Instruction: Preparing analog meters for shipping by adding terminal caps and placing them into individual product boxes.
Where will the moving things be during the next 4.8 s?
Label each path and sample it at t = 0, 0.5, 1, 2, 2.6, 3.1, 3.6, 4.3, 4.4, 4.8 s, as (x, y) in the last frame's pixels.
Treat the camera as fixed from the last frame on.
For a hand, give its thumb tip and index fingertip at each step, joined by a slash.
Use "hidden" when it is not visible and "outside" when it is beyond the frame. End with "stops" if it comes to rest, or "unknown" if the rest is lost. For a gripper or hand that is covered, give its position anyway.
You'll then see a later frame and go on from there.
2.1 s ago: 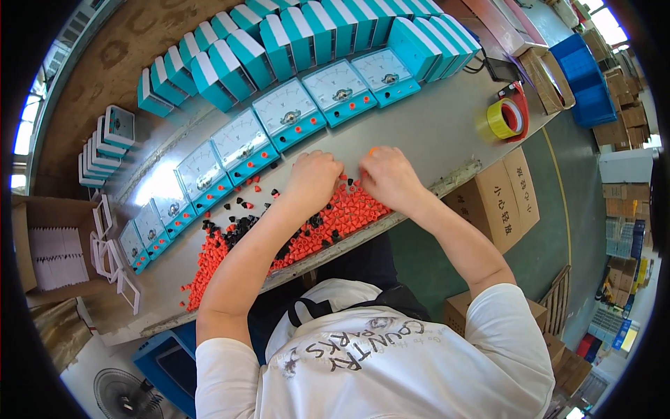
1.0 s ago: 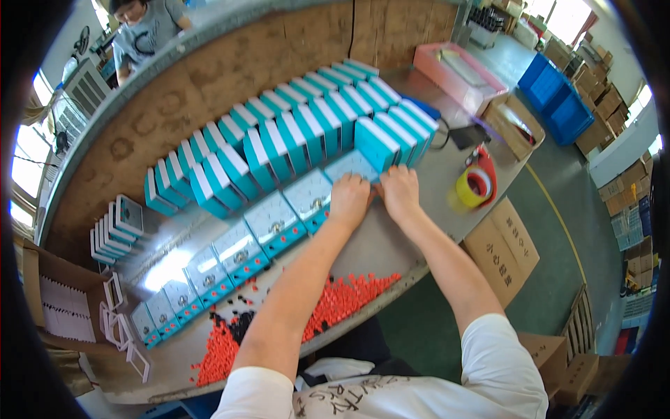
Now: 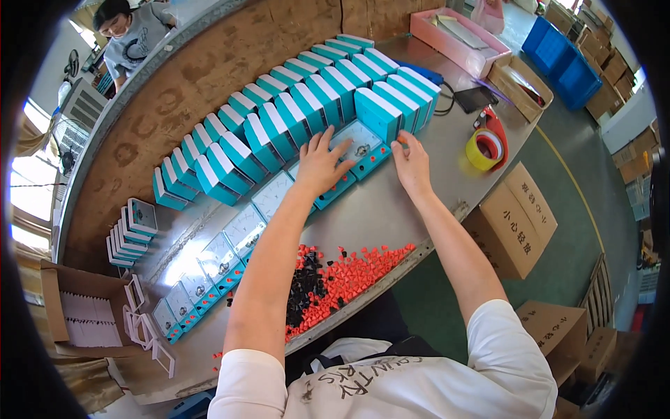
left hand: (355, 162)/(353, 141) (345, 165)/(346, 149) (348, 161)/(350, 146) (278, 213)/(278, 194) (281, 210)/(281, 193) (228, 262)/(225, 242) (226, 257)/(224, 239) (185, 278)/(177, 258) (181, 295)/(174, 277) (189, 305)/(182, 287)
right hand: (392, 149)/(397, 139) (356, 186)/(362, 176) (333, 198)/(348, 179) (289, 228)/(309, 210) (264, 265)/(277, 238) (250, 269)/(266, 245) (225, 296)/(240, 271) (220, 310)/(229, 284) (229, 291)/(244, 267) (209, 301)/(223, 277)

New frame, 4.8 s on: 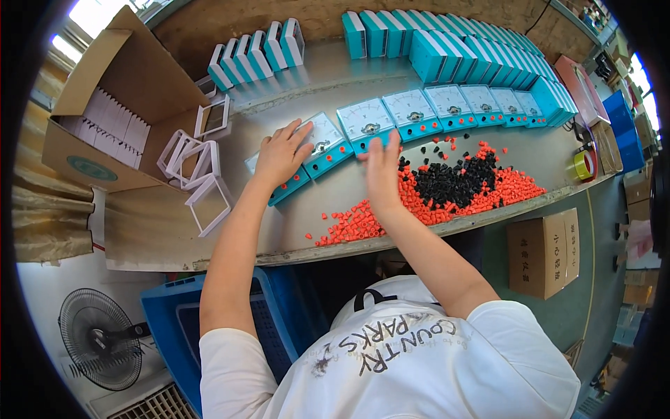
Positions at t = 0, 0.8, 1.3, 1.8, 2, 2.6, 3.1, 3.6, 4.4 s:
teal analog meter: (531, 109) (531, 109) (531, 109) (531, 109) (531, 109) (531, 109) (531, 109) (526, 104) (518, 114)
teal analog meter: (325, 145) (321, 143) (312, 139) stops
teal analog meter: (283, 178) (288, 182) (284, 182) (270, 174) stops
bunch of white plastic frames: (188, 159) (188, 159) (188, 159) (188, 159) (191, 157) (191, 155) (229, 103) (237, 109) (437, 97)
left hand: (309, 148)/(308, 126) (302, 154)/(301, 133) (301, 155)/(298, 134) (230, 153)/(231, 134) (209, 173)/(204, 145) (190, 153)/(177, 138) (215, 114)/(210, 105) (236, 106)/(234, 100) (438, 85)/(425, 69)
right hand: (365, 146)/(383, 133) (288, 199)/(303, 172) (275, 223)/(289, 191) (283, 207)/(281, 203) (283, 202)/(285, 199) (432, 141)/(435, 144) (486, 130)/(487, 131) (514, 113)/(524, 106) (479, 113)/(485, 100)

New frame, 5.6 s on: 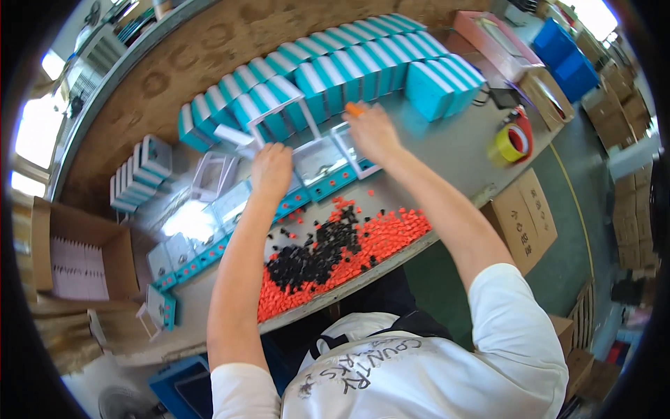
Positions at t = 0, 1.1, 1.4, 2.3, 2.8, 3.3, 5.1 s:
bunch of white plastic frames: (215, 175) (209, 177) (200, 164) (227, 218) hidden hidden hidden
white plastic frame: (148, 322) (148, 322) (148, 322) (148, 322) (148, 322) (142, 316) (177, 271)
white plastic frame: (283, 122) (241, 145) (241, 145) (241, 145) (241, 145) (244, 137) (215, 243)
left hand: (284, 161)/(285, 155) (230, 179)/(218, 173) (212, 172)/(209, 172) (219, 227)/(222, 223) (193, 243)/(196, 232) (154, 323)/(151, 321) (129, 215)/(126, 211)
right hand: (352, 132)/(348, 118) (300, 162)/(307, 140) (286, 163)/(285, 136) (267, 171)/(267, 164) (235, 194)/(235, 183) (251, 134)/(257, 117) (211, 233)/(215, 209)

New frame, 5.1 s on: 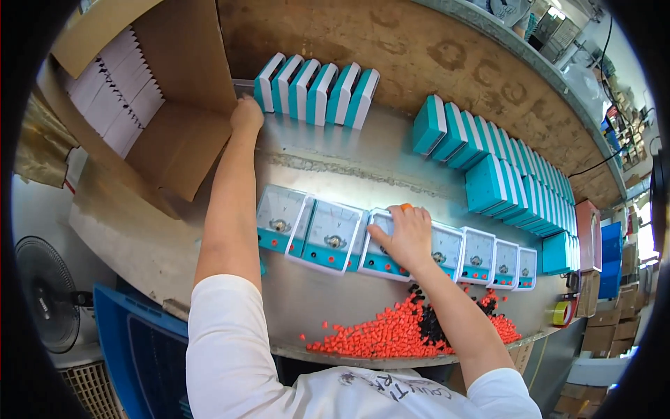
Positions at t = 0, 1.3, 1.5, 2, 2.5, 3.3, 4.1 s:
white plastic frame: (387, 246) (404, 235) stops
white plastic frame: (243, 90) (332, 228) (357, 220) stops
stack of white plastic frames: hidden hidden hidden hidden hidden (179, 142) (196, 169)
left hand: (256, 102)/(253, 94) (279, 233)/(287, 238) (291, 243)/(294, 254) (151, 41)/(143, 42) (94, 35)/(87, 35) (200, 144)/(194, 137) (199, 251)/(206, 249)
right hand: (376, 228)/(395, 209) (321, 188)/(337, 173) (283, 190)/(295, 160) (274, 215)/(277, 181) (276, 226)/(269, 195) (266, 225)/(272, 200) (227, 217)/(218, 196)

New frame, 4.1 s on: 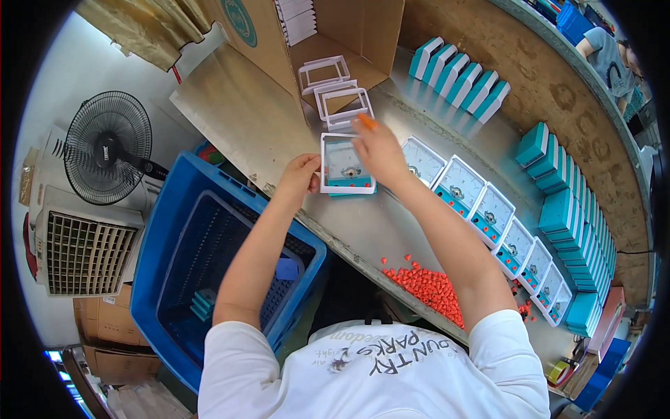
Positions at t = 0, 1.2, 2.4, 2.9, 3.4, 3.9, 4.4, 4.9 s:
teal analog meter: (559, 303) (559, 303) (559, 303) (559, 303) (559, 303) (561, 280) (570, 290) (569, 291)
teal analog meter: (548, 288) (548, 288) (548, 288) (548, 288) (556, 264) (547, 262) (558, 273) (559, 277)
teal analog meter: (535, 266) (535, 266) (535, 266) (539, 255) (543, 253) (543, 253) (553, 264) (554, 270)
teal analog meter: (515, 247) (515, 247) (515, 247) (539, 236) (543, 246) (543, 250) (551, 260) (553, 265)
teal analog meter: (421, 164) (442, 166) (473, 186) stops
teal analog meter: (349, 170) (409, 145) (467, 173) stops
white plastic frame: (421, 164) (446, 169) hidden hidden hidden hidden hidden hidden
left hand: (320, 157)/(325, 159) (396, 148)/(402, 124) (502, 255)/(506, 227) (532, 245)/(533, 214) (546, 255)/(540, 224) (550, 244)/(538, 224) (564, 243)/(552, 231) (549, 267)/(543, 249)
right hand: (362, 139)/(361, 120) (408, 200)/(446, 168) (538, 279)/(560, 277) (517, 269)/(547, 256) (547, 278)/(555, 270) (565, 279)/(565, 275) (585, 279)/(573, 277) (569, 300)/(562, 293)

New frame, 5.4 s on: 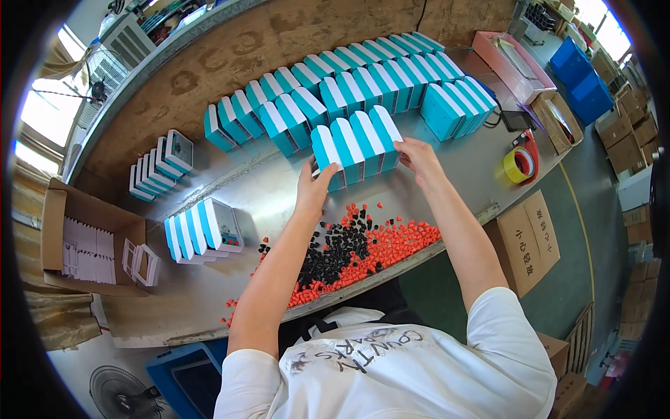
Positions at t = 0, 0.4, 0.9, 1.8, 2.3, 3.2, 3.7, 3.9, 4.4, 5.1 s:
teal analog meter: (385, 137) (426, 111) (427, 112) (427, 112) (427, 112) (427, 112) (427, 112) (427, 112) (427, 112) hidden
teal analog meter: (366, 144) (411, 120) (415, 117) (415, 117) (415, 117) (415, 117) (415, 117) (415, 117) (415, 117) hidden
teal analog meter: (348, 151) (396, 128) (402, 123) (402, 123) (402, 123) (402, 123) (402, 123) (402, 123) (402, 123) hidden
teal analog meter: (328, 158) (379, 137) stops
teal analog meter: (221, 225) (221, 225) (221, 225) (289, 164) (287, 158) (270, 170) (277, 172) (270, 176) (253, 154) (226, 183)
teal analog meter: (203, 231) (203, 231) (203, 231) (271, 176) (271, 166) (253, 181) (257, 181) (252, 187) (238, 165) (217, 187)
teal analog meter: (187, 236) (187, 236) (187, 236) (252, 189) (254, 177) (241, 188) (242, 189) (242, 193) (224, 176) (208, 190)
teal analog meter: (174, 240) (174, 240) (176, 247) (237, 196) (246, 183) (226, 194) (225, 194) (225, 198) (210, 184) (199, 194)
left hand: (335, 165)/(319, 156) (370, 148)/(362, 140) (175, 229)/(166, 230) (246, 204)/(238, 197) (287, 180)/(256, 159) (266, 203)/(251, 179) (264, 204)/(252, 179) (254, 195)/(231, 179) (233, 179)/(218, 176) (214, 368)/(209, 367)
right hand: (394, 142)/(391, 139) (420, 136)/(435, 122) (236, 203)/(241, 203) (301, 166)/(307, 172) (317, 146)/(322, 151) (270, 217)/(262, 190) (278, 218)/(261, 189) (275, 204)/(270, 171) (260, 179)/(275, 147) (228, 251)/(216, 240)

